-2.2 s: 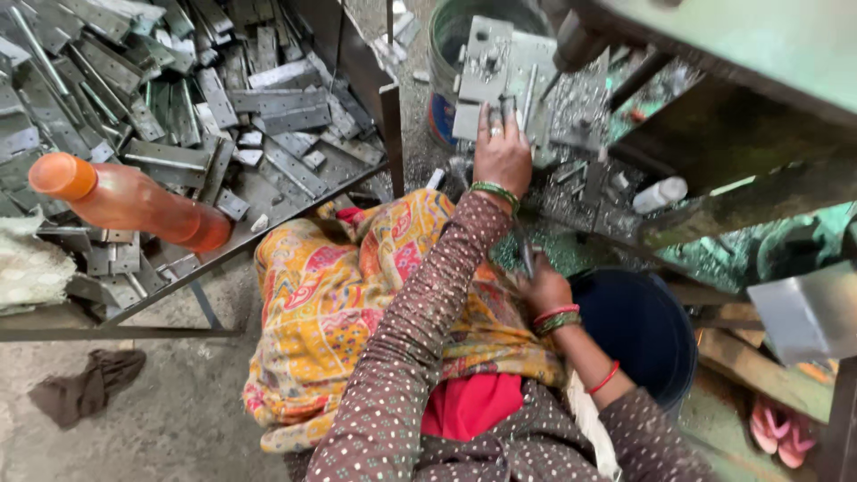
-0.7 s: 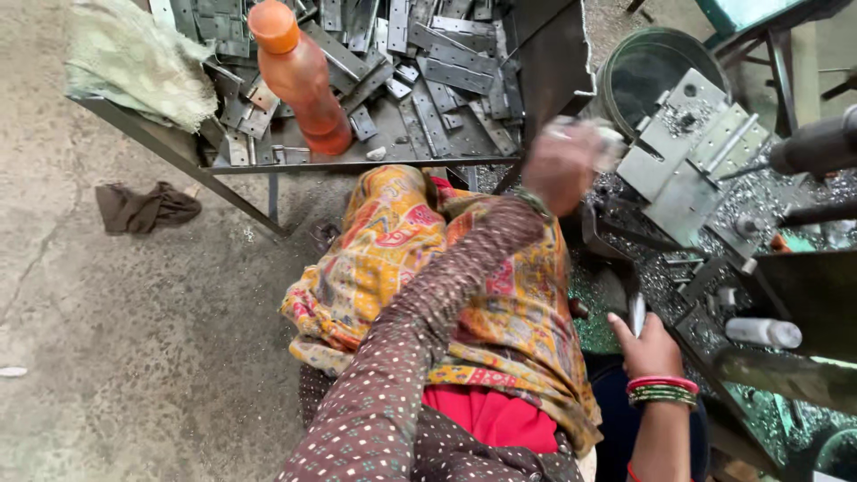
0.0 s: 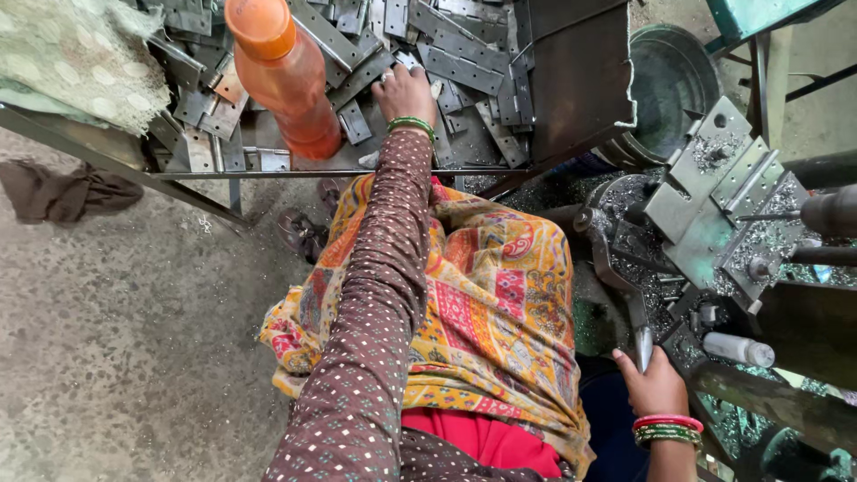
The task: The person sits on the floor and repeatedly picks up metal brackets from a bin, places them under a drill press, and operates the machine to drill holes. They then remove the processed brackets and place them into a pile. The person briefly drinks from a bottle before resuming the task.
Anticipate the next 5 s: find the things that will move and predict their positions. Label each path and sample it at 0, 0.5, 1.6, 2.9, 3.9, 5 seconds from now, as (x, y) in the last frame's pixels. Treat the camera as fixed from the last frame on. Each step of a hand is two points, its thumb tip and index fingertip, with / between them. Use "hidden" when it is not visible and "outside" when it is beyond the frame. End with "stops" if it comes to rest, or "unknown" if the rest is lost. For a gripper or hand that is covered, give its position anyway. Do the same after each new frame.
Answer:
drill press metal lever: (643, 341) (638, 343) (638, 336) (619, 319) (596, 321) (582, 327)
steel hinge bracket: hidden hidden hidden (694, 223) (711, 201) (724, 175)
left hand: (418, 85)/(415, 77) (436, 94)/(430, 88) (444, 87)/(440, 82) (662, 253)/(670, 231) (665, 239)/(663, 229) (684, 210)/(686, 203)
right hand: (615, 352)/(639, 365) (612, 351)/(635, 366) (614, 343)/(637, 354) (598, 328)/(623, 335) (575, 338)/(594, 335) (565, 336)/(588, 333)

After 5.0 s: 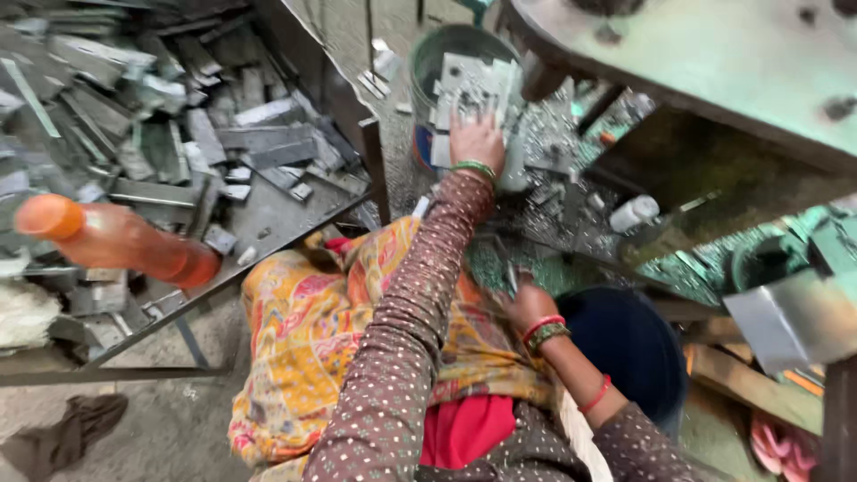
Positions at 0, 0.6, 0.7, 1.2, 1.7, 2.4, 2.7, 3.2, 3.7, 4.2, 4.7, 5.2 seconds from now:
drill press metal lever: (509, 274) (514, 266) (520, 253) (520, 266) (524, 266) (512, 272) (527, 255) (517, 260) (511, 259) (525, 275) (522, 302) hidden
steel hinge bracket: hidden hidden hidden (519, 185) (486, 140) (507, 146) (505, 139) (502, 122) (501, 94) (516, 91) (501, 93) (501, 93)
left hand: (495, 137)/(498, 130) (496, 132)/(493, 134) (497, 150)/(490, 152) (521, 192)/(504, 179) (477, 150)/(466, 130) (499, 172)/(496, 159) (497, 165)/(495, 151) (498, 163)/(496, 157) (499, 154)/(496, 153) (514, 136)/(515, 122) (394, 219)/(384, 205) (384, 237)/(376, 223)
right hand: (498, 291)/(519, 277) (503, 282)/(526, 278) (510, 263)/(533, 264) (539, 244)/(550, 238) (537, 245)/(544, 242) (500, 283)/(525, 271) (512, 266)/(540, 261) (502, 277)/(531, 272) (499, 283)/(520, 271) (517, 292)/(532, 282) (426, 265)/(447, 222) (41, 282)/outside

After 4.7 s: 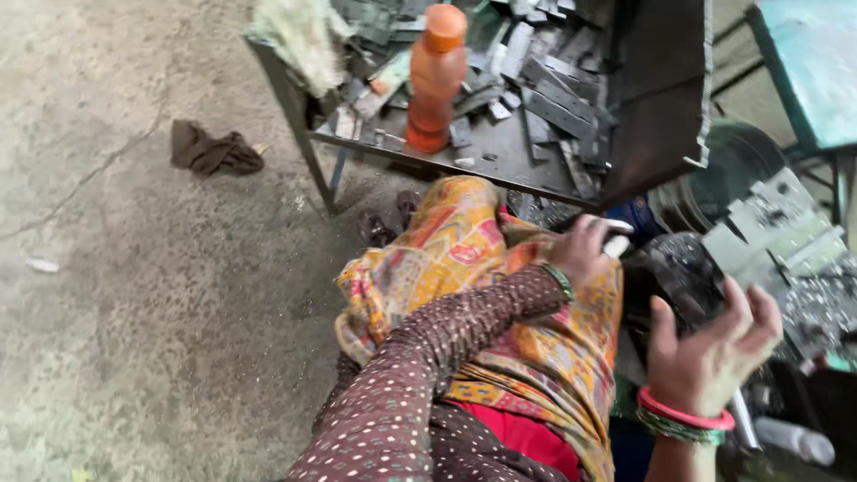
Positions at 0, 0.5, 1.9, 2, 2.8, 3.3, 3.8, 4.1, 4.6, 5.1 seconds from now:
orange plastic bottle: (434, 83) (434, 83) (723, 337) (709, 346) (676, 303) (662, 294) (629, 284) (631, 282) (618, 249) (762, 354)
orange bottle cap: (445, 25) (445, 25) outside (842, 432) (833, 388) (797, 362) (797, 365) (820, 379) outside outside
left hand: (627, 246)/(626, 228) (582, 247)/(583, 231) (584, 220)/(619, 225) (585, 221)/(619, 222) (566, 210)/(597, 225) (564, 209)/(595, 223) (565, 214)/(594, 227) (572, 215)/(600, 227) (560, 204)/(611, 222) unknown
right hand: (657, 307)/(726, 297) (416, 77)/(433, 4) (828, 423)/outside (825, 418)/outside (792, 426)/outside (763, 395)/(822, 336) (755, 401)/(843, 319) (781, 412)/outside (775, 396)/outside (725, 424)/outside

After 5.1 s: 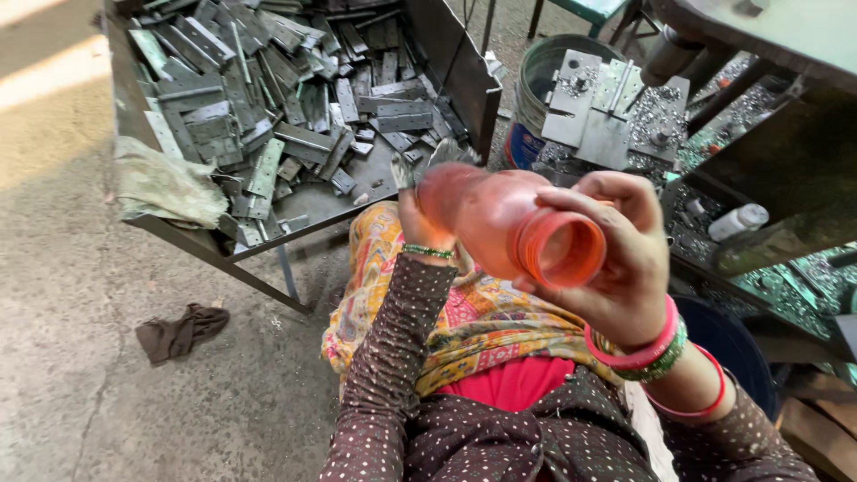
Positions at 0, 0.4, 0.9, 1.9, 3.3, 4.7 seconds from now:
orange plastic bottle: (502, 221) (570, 255) (590, 266) (422, 307) (429, 316) (446, 254)
orange bottle cap: (713, 242) outside outside (655, 359) (765, 335) (790, 318)
right hand: (512, 279)/(550, 196) (583, 376)/(680, 270) (704, 375)/(827, 236) outside/(482, 353) (450, 466)/(579, 295) (606, 322)/(608, 262)

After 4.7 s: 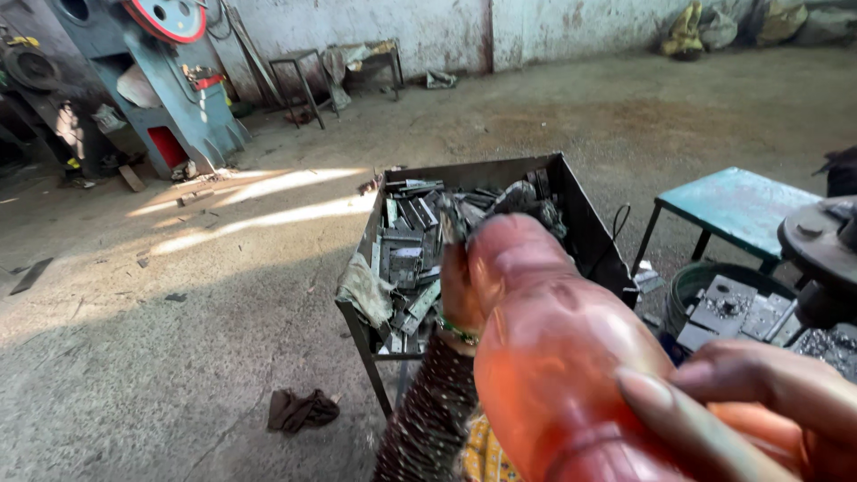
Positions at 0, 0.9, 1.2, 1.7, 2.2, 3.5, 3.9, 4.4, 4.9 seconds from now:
orange plastic bottle: (569, 348) (597, 385) (594, 385) (622, 397) (619, 393) (603, 386) (585, 371) (475, 295) (444, 303)
orange bottle cap: (757, 428) (624, 356) (642, 361) (683, 395) (684, 390) (654, 375) (623, 351) (490, 280) (443, 280)
right hand: (653, 407)/(658, 378) (596, 371)/(624, 352) (624, 364)/(654, 366) (638, 374)/(660, 357) (653, 381)/(676, 354) (650, 398)/(669, 362) (606, 367)/(632, 348) (487, 297)/(490, 274) (449, 297)/(441, 283)

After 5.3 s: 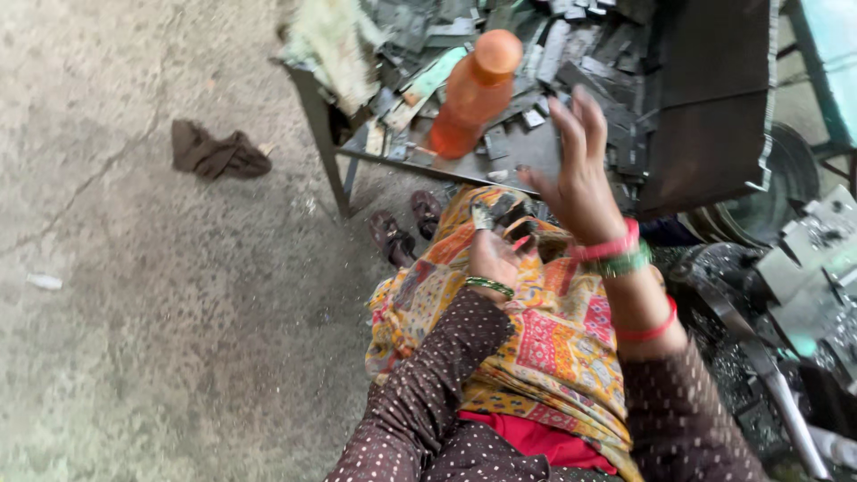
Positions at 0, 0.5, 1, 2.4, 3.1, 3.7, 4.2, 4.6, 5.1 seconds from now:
drill press metal lever: (783, 402) (783, 402) (783, 402) (783, 402) (647, 359) (661, 358) (653, 359) (660, 355) (710, 357)
steel hinge bracket: (591, 119) (591, 119) (585, 91) (787, 286) (784, 277) (803, 260) (801, 254) (818, 234) hidden
left hand: (489, 216)/(510, 203) (582, 226)/(578, 203) (581, 106)/(582, 103) (717, 307)/(730, 284) (735, 293)/(746, 271) (747, 279)/(746, 269) (743, 277)/(738, 272) (765, 254)/(758, 249) (712, 304)/(699, 297)
right hand: (524, 176)/(554, 109) (591, 331)/(592, 318) (598, 308)/(597, 300) (617, 383)/(616, 373) (627, 376)/(644, 380) (637, 371)/(660, 373) (636, 364)/(648, 371) (642, 363)/(661, 369) (716, 365)/(738, 368)

